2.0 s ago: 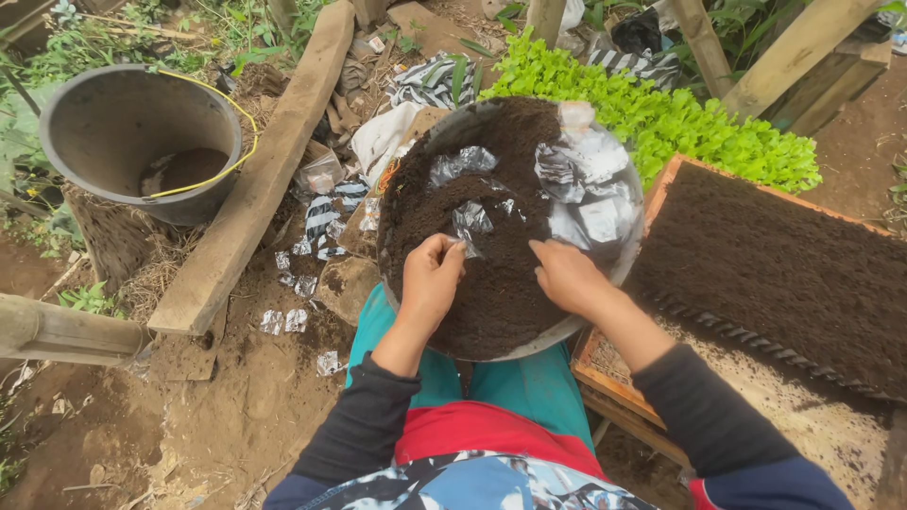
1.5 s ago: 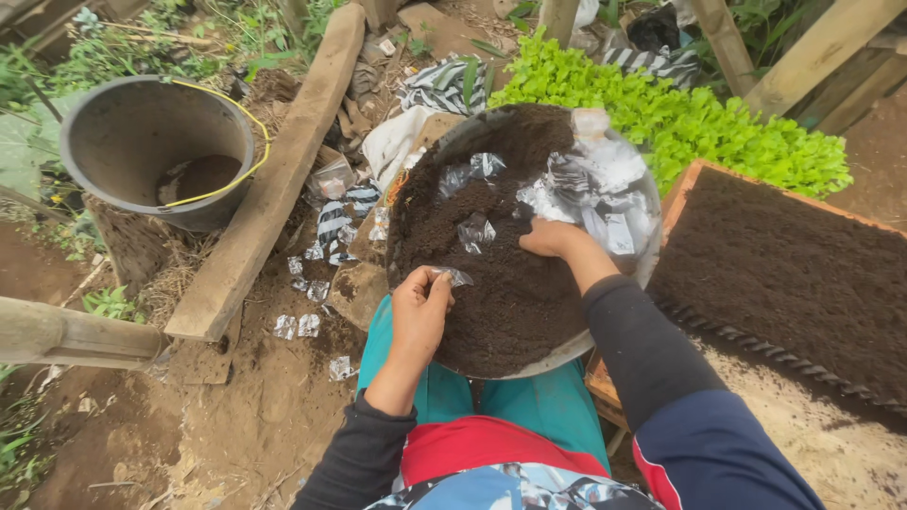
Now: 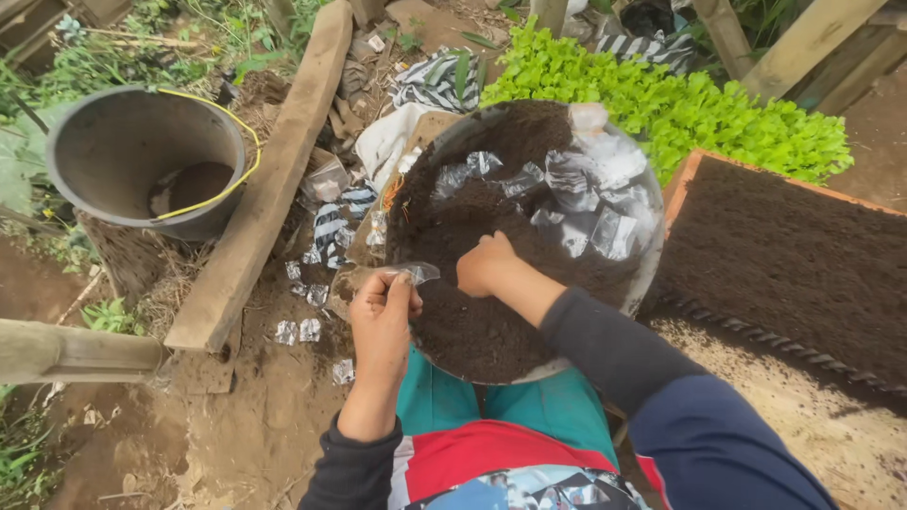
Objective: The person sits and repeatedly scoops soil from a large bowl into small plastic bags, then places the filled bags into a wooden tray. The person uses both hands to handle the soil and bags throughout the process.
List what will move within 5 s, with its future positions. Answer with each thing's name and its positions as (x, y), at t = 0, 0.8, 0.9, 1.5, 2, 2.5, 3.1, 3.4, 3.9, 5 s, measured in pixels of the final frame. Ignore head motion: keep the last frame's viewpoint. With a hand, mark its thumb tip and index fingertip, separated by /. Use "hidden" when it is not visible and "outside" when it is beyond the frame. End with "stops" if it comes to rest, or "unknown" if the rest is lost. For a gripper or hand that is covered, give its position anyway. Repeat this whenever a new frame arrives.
small clear plastic bag: (415, 273) (530, 296) (538, 301) (507, 297) hidden hidden (521, 288) (491, 264) (508, 276) (693, 312)
left hand: (405, 275)/(413, 285) (520, 291)/(531, 299) (526, 299)/(528, 304) (486, 282)/(495, 260) (526, 287)/(538, 276) (545, 289)/(556, 288) (503, 252)/(527, 275) (477, 222)/(494, 239) (469, 246)/(500, 262) (505, 256)/(509, 279)
right hand: (461, 286)/(478, 278) (544, 315)/(563, 271) (548, 321)/(552, 294) (528, 299)/(517, 276) (578, 219)/(584, 205) (584, 256)/(587, 235) (538, 314)/(528, 286) (497, 302)/(507, 263) (538, 215)/(554, 202) (679, 320)/(695, 311)

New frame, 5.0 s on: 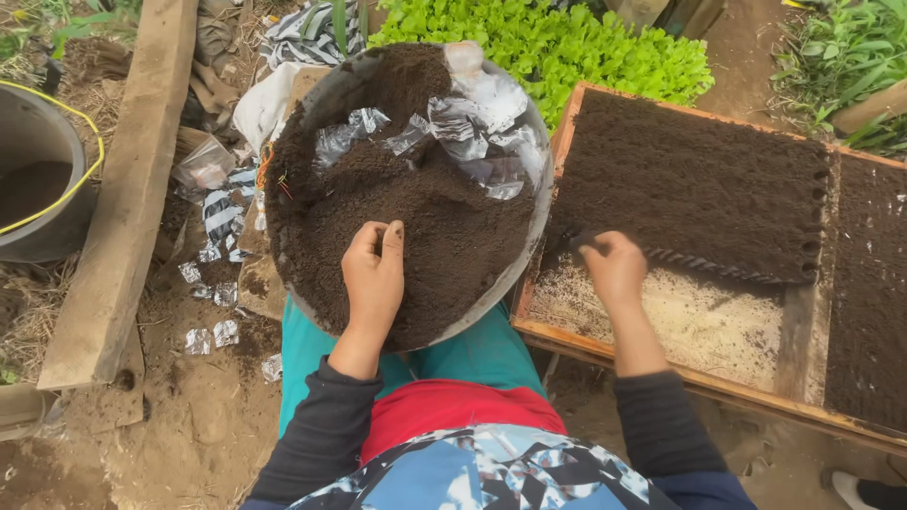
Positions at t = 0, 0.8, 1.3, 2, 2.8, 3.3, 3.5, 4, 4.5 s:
small clear plastic bag: hidden (498, 175) (454, 248) (431, 265) hidden hidden hidden (417, 252) (386, 241)
left hand: (389, 220)/(399, 243) (383, 236)/(393, 248) (451, 259)/(452, 248) (427, 260)/(428, 247) (388, 238)/(394, 225) (416, 246)/(416, 242) (416, 248)/(426, 247) (385, 211)/(408, 227) (354, 191)/(380, 216)
right hand: (573, 253)/(586, 243) (495, 218)/(497, 209) (467, 232)/(471, 229) (434, 265)/(433, 260) (423, 146)/(434, 142) (430, 200)/(433, 175) (442, 230)/(436, 207) (428, 256)/(420, 246) (404, 284)/(400, 246)

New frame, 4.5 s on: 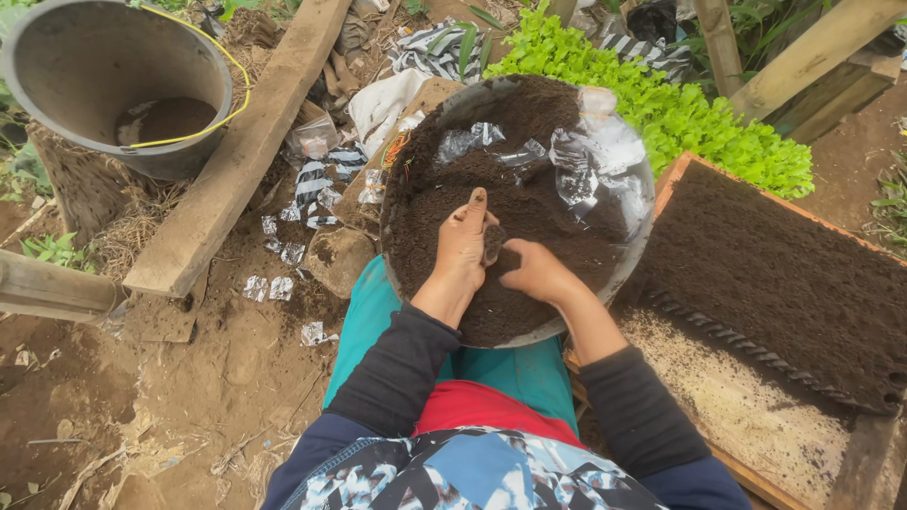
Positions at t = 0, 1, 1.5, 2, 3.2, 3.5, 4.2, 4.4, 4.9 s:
small clear plastic bag: (492, 242) (499, 245) (697, 300) hidden hidden hidden hidden hidden hidden
small clear plastic bag: hidden hidden hidden hidden (560, 262) (535, 256) (482, 232) (471, 225) (489, 237)
left hand: (480, 190)/(493, 219) (461, 213)/(499, 222) (474, 205)/(495, 230) (490, 219)/(496, 235) (553, 277)/(553, 276) (538, 245)/(539, 264) (465, 215)/(470, 198) (447, 204)/(461, 199) (498, 262)/(504, 263)
right hand: (494, 286)/(496, 251) (503, 244)/(532, 219) (675, 303)/(697, 294) (647, 295)/(655, 292) (586, 255)/(585, 250) (542, 270)/(542, 263) (469, 258)/(467, 248) (458, 268)/(464, 258) (536, 186)/(562, 179)

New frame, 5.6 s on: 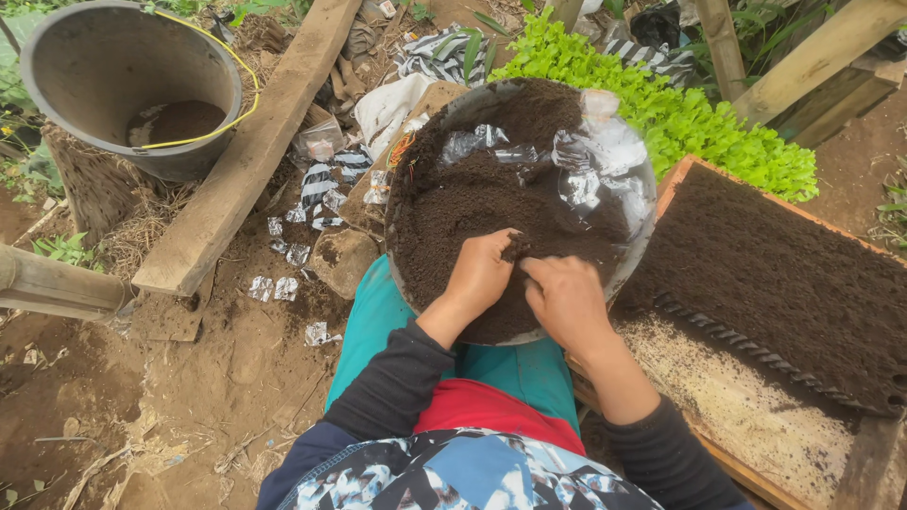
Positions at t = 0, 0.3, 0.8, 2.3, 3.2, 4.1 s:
small clear plastic bag: (516, 249) (493, 251) (472, 237) (663, 309) hidden hidden
small clear plastic bag: hidden hidden hidden hidden (579, 188) (536, 248)
left hand: (513, 251)/(533, 238) (480, 211)/(500, 232) (438, 189)/(470, 217) (487, 213)/(497, 234) (474, 211)/(483, 225) (535, 239)/(544, 258)
right hand: (532, 284)/(523, 272) (506, 268)/(502, 237) (498, 210)/(502, 191) (654, 307)/(663, 305) (592, 184)/(588, 178) (536, 269)/(536, 243)

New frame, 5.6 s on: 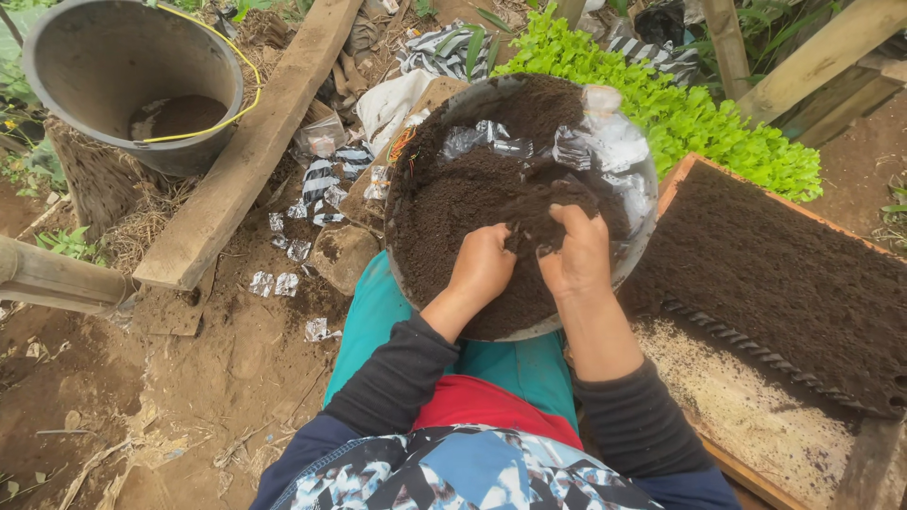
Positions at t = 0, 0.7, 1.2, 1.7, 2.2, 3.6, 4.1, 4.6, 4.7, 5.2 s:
small clear plastic bag: hidden (502, 233) (481, 244) (489, 245) (491, 240) hidden hidden hidden hidden hidden
small clear plastic bag: (584, 239) (584, 239) (584, 239) (584, 239) (584, 239) (584, 239) (570, 265) (538, 255) (535, 254) (519, 254)
small clear plastic bag: hidden hidden hidden hidden hidden hidden (576, 266) (571, 219) (575, 216) (561, 246)
left hand: (507, 251)/(511, 232) (502, 223)/(503, 229) (471, 190)/(487, 218) (447, 209)/(491, 227) (447, 197)/(480, 213) (499, 221)/(497, 225) (557, 276)/(560, 254) (540, 251)/(539, 259) (536, 250)/(535, 258) (521, 264)/(520, 236)
right hand: (554, 209)/(563, 199) (524, 269)/(519, 263) (481, 275)/(485, 249) (523, 184)/(543, 175) (496, 222)/(531, 204) (602, 263)/(605, 246) (596, 264)/(587, 261) (572, 248)/(570, 238) (567, 253)/(587, 231) (531, 265)/(527, 259)

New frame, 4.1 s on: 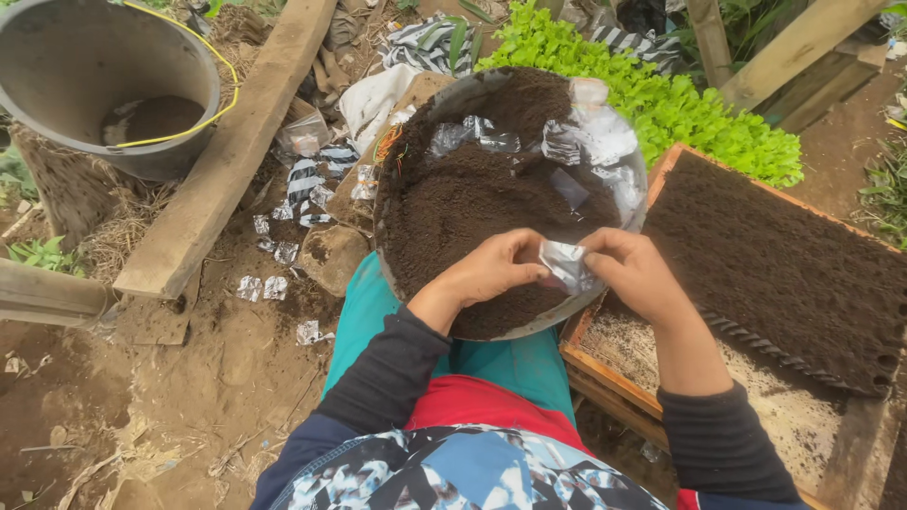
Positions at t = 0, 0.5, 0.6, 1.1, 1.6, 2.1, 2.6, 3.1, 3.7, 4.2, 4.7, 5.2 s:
small clear plastic bag: (563, 264) (530, 255) (527, 253) (511, 255) (460, 215) (474, 226) (486, 237) (498, 246) (464, 235) (474, 241) (515, 235) (692, 310)
small clear plastic bag: (572, 272) (556, 226) (562, 224) (567, 255) stops
left hand: (550, 274)/(551, 252) (532, 249)/(531, 258) (528, 249)/(527, 257) (513, 263)/(510, 235) (444, 198)/(460, 190) (495, 246)/(505, 245) (498, 255)/(520, 240) (484, 218)/(493, 216) (439, 185)/(468, 212) (429, 210)/(474, 219) (446, 203)/(494, 217) (488, 206)/(495, 228)
right hand: (589, 261)/(579, 258) (564, 245)/(562, 236) (559, 251)/(578, 229) (523, 264)/(518, 258) (442, 246)/(447, 216) (531, 163)/(538, 158) (529, 215)/(534, 191) (514, 264)/(509, 254) (494, 230)/(499, 208) (498, 185)/(517, 165) (517, 245)/(529, 226) (679, 310)/(701, 308)

